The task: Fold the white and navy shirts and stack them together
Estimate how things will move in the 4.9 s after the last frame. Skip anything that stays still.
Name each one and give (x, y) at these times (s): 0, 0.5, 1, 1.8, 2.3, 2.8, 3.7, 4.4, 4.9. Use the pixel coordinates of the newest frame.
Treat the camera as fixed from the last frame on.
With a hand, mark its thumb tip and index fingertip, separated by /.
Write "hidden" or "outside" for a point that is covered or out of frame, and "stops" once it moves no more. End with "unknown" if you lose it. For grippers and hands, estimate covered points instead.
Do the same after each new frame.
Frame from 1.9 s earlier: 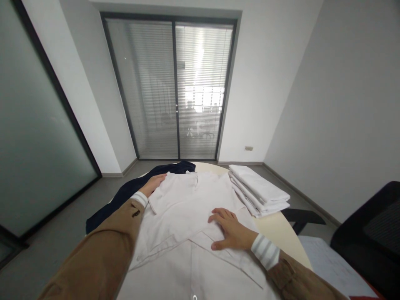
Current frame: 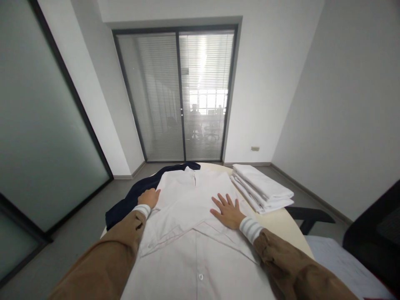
white button-up shirt: (197, 231) (196, 229) (196, 230) (196, 230) (196, 230) (192, 231) (197, 240) (195, 238) (192, 231)
left hand: (161, 190)/(156, 195) (157, 191)/(156, 193) (156, 195)/(155, 195) (155, 195)/(156, 193) (156, 194)/(157, 194) (156, 195)/(158, 190) (167, 193)/(166, 191) (162, 190)/(162, 191) (182, 190)/(180, 190)
right hand: (211, 210)/(213, 199) (216, 212)/(214, 201) (219, 210)/(219, 202) (230, 214)/(232, 215) (230, 213)/(226, 208) (190, 231)/(187, 212) unknown

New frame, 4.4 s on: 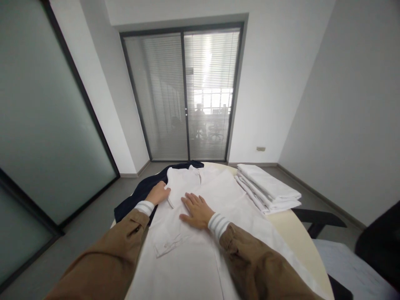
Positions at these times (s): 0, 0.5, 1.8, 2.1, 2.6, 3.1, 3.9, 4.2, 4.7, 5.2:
white button-up shirt: (200, 236) (197, 229) (195, 217) (197, 216) (198, 215) (199, 215) (199, 215) (198, 216) (195, 212) (197, 217)
left hand: (168, 188)/(167, 189) (188, 189)/(185, 188) (188, 197)/(186, 198) (192, 200)/(189, 199) (192, 203)/(190, 202) (191, 203)/(190, 202) (189, 199)/(187, 199) (188, 196)/(186, 198) (185, 196)/(184, 197) (182, 209)/(180, 209)
right hand: (180, 217)/(182, 200) (189, 186)/(184, 184) (187, 167)/(187, 164) (187, 168)/(188, 162) (189, 163)/(189, 164) (189, 165)/(189, 164) (188, 163)/(188, 159) (188, 173)/(191, 175) unknown

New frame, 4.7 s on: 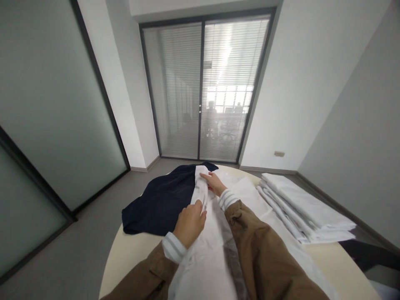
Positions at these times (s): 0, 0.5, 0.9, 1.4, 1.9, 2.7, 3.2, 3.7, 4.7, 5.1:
white button-up shirt: (216, 237) (217, 241) (226, 251) (240, 280) (245, 264) (247, 276) (243, 258) (238, 260) (241, 263) (244, 264)
left hand: (204, 212)/(202, 212) (200, 230)/(197, 228) (213, 242)/(205, 242) (209, 233)/(202, 237) (214, 225)/(203, 229) (221, 246)/(223, 242) (221, 262)/(229, 245) (222, 264)/(227, 265) (232, 263)/(236, 269) (241, 285)/(248, 267)

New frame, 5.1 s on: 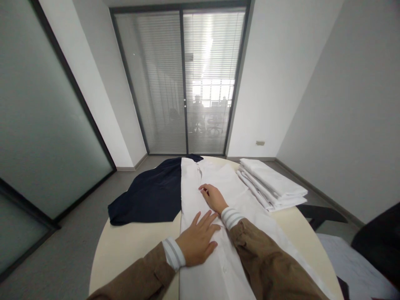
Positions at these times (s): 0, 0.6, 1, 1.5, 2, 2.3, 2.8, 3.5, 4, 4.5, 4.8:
left hand: (216, 245)/(222, 231) (183, 201)/(182, 193) (181, 200)/(185, 196) (202, 228)/(204, 209) (202, 232)/(206, 212) unknown
right hand: (203, 191)/(199, 190) (201, 193)/(198, 192) (197, 199)/(195, 190) (204, 196)/(202, 189) (245, 190)/(242, 188) (241, 187)/(241, 187) (235, 181)/(235, 177) (211, 199)/(211, 187) (211, 198)/(216, 204) (215, 225)/(226, 224) (220, 231)/(226, 232)

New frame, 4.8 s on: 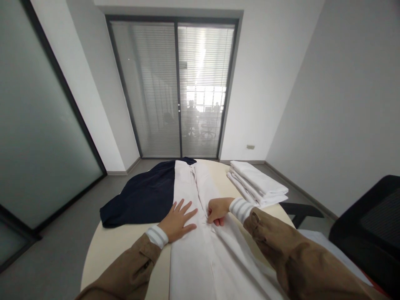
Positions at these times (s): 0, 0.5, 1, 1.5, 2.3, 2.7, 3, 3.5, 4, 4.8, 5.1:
white button-up shirt: (204, 227) (205, 229) (209, 234) (211, 233) (207, 220) (205, 220) (205, 220) (204, 220) (203, 223) (200, 218) (204, 228)
left hand: (195, 226)/(198, 210) (195, 225)/(209, 212) (197, 225)/(211, 216) (211, 237)/(216, 235) (213, 248)/(215, 245) (215, 249)/(216, 248) (210, 252)/(211, 250) (209, 257)/(208, 255) (218, 289)/(215, 279) (214, 246)/(210, 247) (201, 220)/(203, 206)
right hand: (210, 225)/(215, 225) (210, 239)/(213, 237) outside (210, 200)/(210, 200) (213, 202)/(208, 197) (209, 210)/(202, 210) (207, 206)/(203, 206) (203, 209)/(200, 207) (203, 208)/(199, 198) (204, 210)/(202, 197) (205, 213)/(204, 200)

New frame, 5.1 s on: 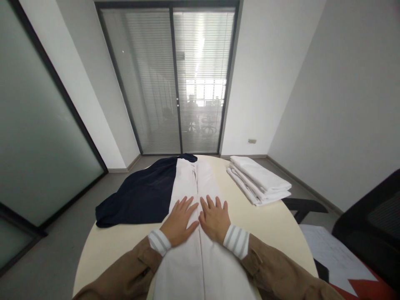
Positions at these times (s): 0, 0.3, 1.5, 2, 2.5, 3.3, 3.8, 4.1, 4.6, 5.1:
white button-up shirt: (200, 229) (208, 228) (205, 215) (205, 214) (200, 213) (201, 215) (198, 257) (198, 256) (201, 252) (203, 238)
left hand: (197, 221)/(200, 206) (202, 235)/(208, 218) unknown
right hand: (201, 213)/(201, 198) (212, 197)/(213, 194) (214, 166)/(217, 167) (209, 163)/(211, 163) (210, 161)/(214, 157) (220, 171)/(222, 160) (242, 295)/(227, 256) outside/(215, 259) (223, 195)/(225, 197) unknown

